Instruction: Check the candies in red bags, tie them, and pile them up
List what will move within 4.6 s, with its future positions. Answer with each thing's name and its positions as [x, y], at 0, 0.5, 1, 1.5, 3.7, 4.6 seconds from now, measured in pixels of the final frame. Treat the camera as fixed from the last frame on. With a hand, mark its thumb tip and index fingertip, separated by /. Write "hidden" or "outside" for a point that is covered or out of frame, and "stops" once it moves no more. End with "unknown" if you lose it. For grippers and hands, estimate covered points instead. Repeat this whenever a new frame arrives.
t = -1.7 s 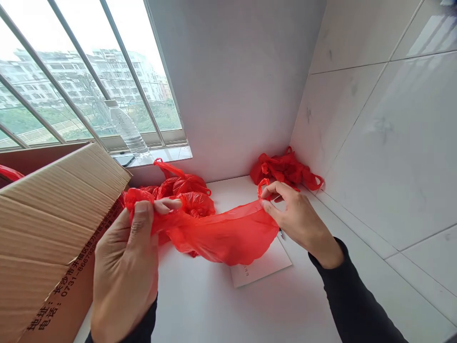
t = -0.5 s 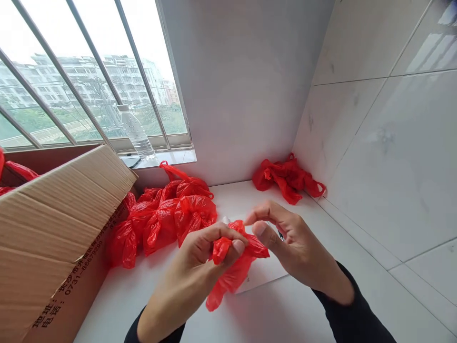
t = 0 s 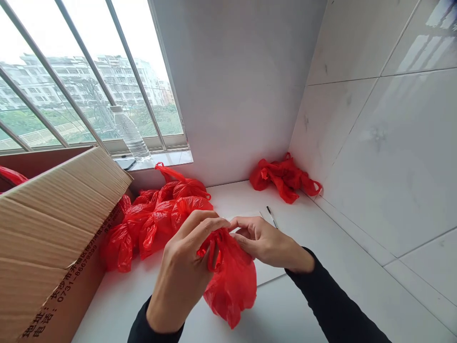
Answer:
red plastic candy bag: [230, 276] [234, 252] [225, 262] [221, 223] [141, 189] [141, 189]
red plastic candy bag: [282, 179] [282, 179] [282, 179] [282, 179] [277, 186] [239, 223]
left hand: [213, 235]/[233, 228] [223, 237]/[230, 220] [215, 231]/[224, 215] [173, 218]/[163, 244] unknown
right hand: [227, 243]/[220, 239] [225, 232]/[232, 227] [229, 226]/[229, 232] [261, 190]/[265, 202] [285, 172]/[283, 172] [251, 222]/[249, 217]

